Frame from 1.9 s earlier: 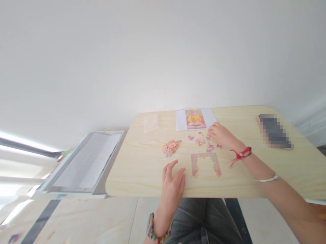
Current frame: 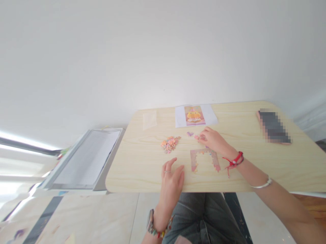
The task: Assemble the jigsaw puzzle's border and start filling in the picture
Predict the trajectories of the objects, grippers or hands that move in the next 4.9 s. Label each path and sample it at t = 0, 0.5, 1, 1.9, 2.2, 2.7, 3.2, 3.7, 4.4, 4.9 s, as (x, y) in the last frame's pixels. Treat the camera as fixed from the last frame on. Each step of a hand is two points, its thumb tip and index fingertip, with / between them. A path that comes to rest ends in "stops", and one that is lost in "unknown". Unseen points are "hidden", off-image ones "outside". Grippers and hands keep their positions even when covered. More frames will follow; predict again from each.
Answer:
pink and orange puzzle piece: (199, 140) (199, 140) (199, 140) (195, 171) (195, 172) (195, 172) (196, 174) (203, 180) (218, 174) (217, 172)
left hand: (180, 172)/(184, 168) (179, 171)/(184, 167) (179, 171)/(183, 168) (189, 176)/(193, 174) (190, 176)/(194, 175) (190, 176)/(194, 174) (191, 177)/(194, 176) (195, 181)/(199, 180) (205, 177)/(210, 177) (211, 179)/(217, 175)
right hand: (200, 139)/(201, 139) (199, 140)/(200, 140) (202, 140)/(200, 143) (197, 172)/(197, 174) (198, 173)/(197, 175) (198, 174)/(197, 177) (200, 175)/(199, 178) (209, 184)/(208, 183) (223, 176)/(220, 176) (220, 173)/(218, 172)

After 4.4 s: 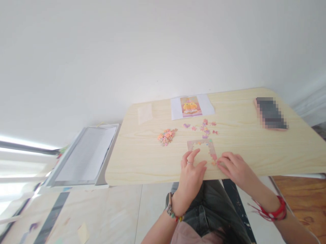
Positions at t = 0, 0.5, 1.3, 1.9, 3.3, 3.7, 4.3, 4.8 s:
pink and yellow puzzle piece: hidden (202, 128) (202, 128) (202, 128) (204, 127) (208, 133) (192, 162) (192, 163)
left hand: (202, 167)/(207, 166) (208, 168)/(214, 164) (203, 165)/(208, 158) (186, 159)/(188, 150) (183, 159)/(185, 151) (183, 161)/(185, 153) (184, 167)/(190, 163) (185, 167)/(192, 162)
right hand: (219, 164)/(217, 164) (217, 161)/(214, 161) (222, 160)/(217, 157) (215, 154)/(208, 147) (209, 129)/(208, 131) (210, 134)/(210, 135) (194, 162)/(196, 165) (194, 162)/(195, 165)

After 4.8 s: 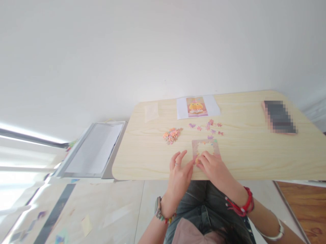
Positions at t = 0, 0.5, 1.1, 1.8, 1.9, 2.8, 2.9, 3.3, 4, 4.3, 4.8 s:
pink edge puzzle piece: (220, 125) (220, 125) (220, 125) (220, 125) (220, 125) (219, 126) (220, 128) (203, 162) (203, 167) (204, 167) (198, 167)
left hand: (189, 166)/(196, 161) (189, 166)/(197, 160) (192, 161)/(195, 154) (189, 159)/(193, 154) (187, 158)/(192, 151) (183, 157)/(187, 149) (184, 158)/(188, 150) (187, 163)/(191, 156) (195, 170)/(201, 164) (201, 169)/(204, 167) (195, 169)/(197, 167)
right hand: (198, 162)/(199, 165) (200, 165)/(196, 165) (221, 154)/(216, 144) (220, 154)/(215, 146) (222, 150)/(216, 143) (221, 127)/(222, 129) (221, 130)/(222, 132) (204, 165)/(204, 165) (207, 168)/(206, 168) (206, 167)/(206, 167) (199, 167)/(199, 166)

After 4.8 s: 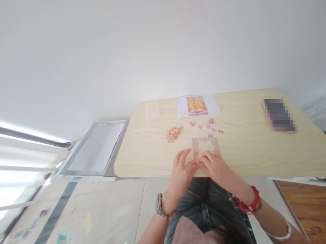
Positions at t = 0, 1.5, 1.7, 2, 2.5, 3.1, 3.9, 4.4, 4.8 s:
pink and purple puzzle piece: (211, 121) (211, 121) (211, 121) (211, 121) (211, 121) (211, 121) (211, 120) (220, 156) (220, 164)
left hand: (195, 166)/(197, 165) (194, 166)/(197, 162) (191, 162)/(193, 159) (187, 157)/(189, 154) (187, 153)/(189, 152) (184, 155)/(187, 155) (183, 156)/(187, 156) (194, 163)/(198, 161) (209, 170)/(215, 168)
right hand: (200, 165)/(199, 164) (204, 163)/(199, 162) (223, 147)/(218, 146) (231, 137)/(226, 138) (223, 133)/(222, 135) (215, 123)/(213, 125) (211, 121)/(211, 122) (221, 156)/(220, 158) (221, 164)/(220, 165)

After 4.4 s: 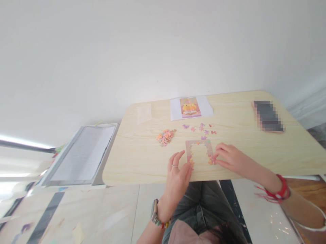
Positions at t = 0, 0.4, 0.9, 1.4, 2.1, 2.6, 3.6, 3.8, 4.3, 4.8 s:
pink and purple puzzle piece: (214, 159) (214, 167) stops
small red puzzle piece: (213, 132) (213, 132) (213, 132) (213, 132) (213, 132) (213, 132) (213, 132) (213, 132) (212, 136) (212, 145)
left hand: (188, 167)/(192, 165) (203, 174)/(209, 171) (205, 173)/(211, 168) (190, 166)/(193, 156) (185, 159)/(187, 148) (186, 159)/(186, 147) (186, 158)/(189, 147) (187, 157)/(189, 149) (182, 161)/(185, 154) (181, 162)/(183, 157)
right hand: (215, 159)/(214, 160) (215, 167)/(214, 168) (215, 167)/(212, 166) (219, 164)/(212, 160) (210, 156)/(204, 143) (209, 155)/(203, 142) (214, 125)/(213, 127) (217, 129)/(214, 128) (215, 137)/(214, 139) (213, 148)/(212, 149)

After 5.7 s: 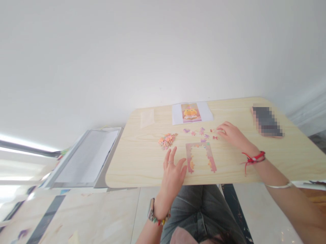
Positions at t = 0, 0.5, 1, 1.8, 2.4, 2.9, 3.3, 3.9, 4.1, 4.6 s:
small red puzzle piece: (215, 138) (215, 138) (215, 138) (215, 138) (215, 138) (220, 143) (222, 143) (221, 148) (219, 153) (215, 172)
small red corner puzzle piece: (211, 131) (207, 145) (191, 174) (192, 174) (192, 174) (192, 174) (192, 174) hidden hidden hidden
left hand: (183, 166)/(186, 161) (180, 167)/(184, 163) (185, 177)/(191, 174) (186, 182)/(193, 173) (188, 177)/(193, 170) (187, 177)/(192, 171) (189, 176)/(193, 171) (191, 175)/(196, 169) (191, 175)/(196, 171) (206, 181)/(215, 174)
right hand: (218, 133)/(215, 133) (210, 146)/(209, 148) (194, 173)/(194, 175) (197, 178)/(194, 178) (222, 140)/(219, 137) (224, 143)/(220, 146) (223, 145)/(226, 146) (224, 149)/(224, 150) (222, 155)/(222, 157) (216, 175)/(216, 175)

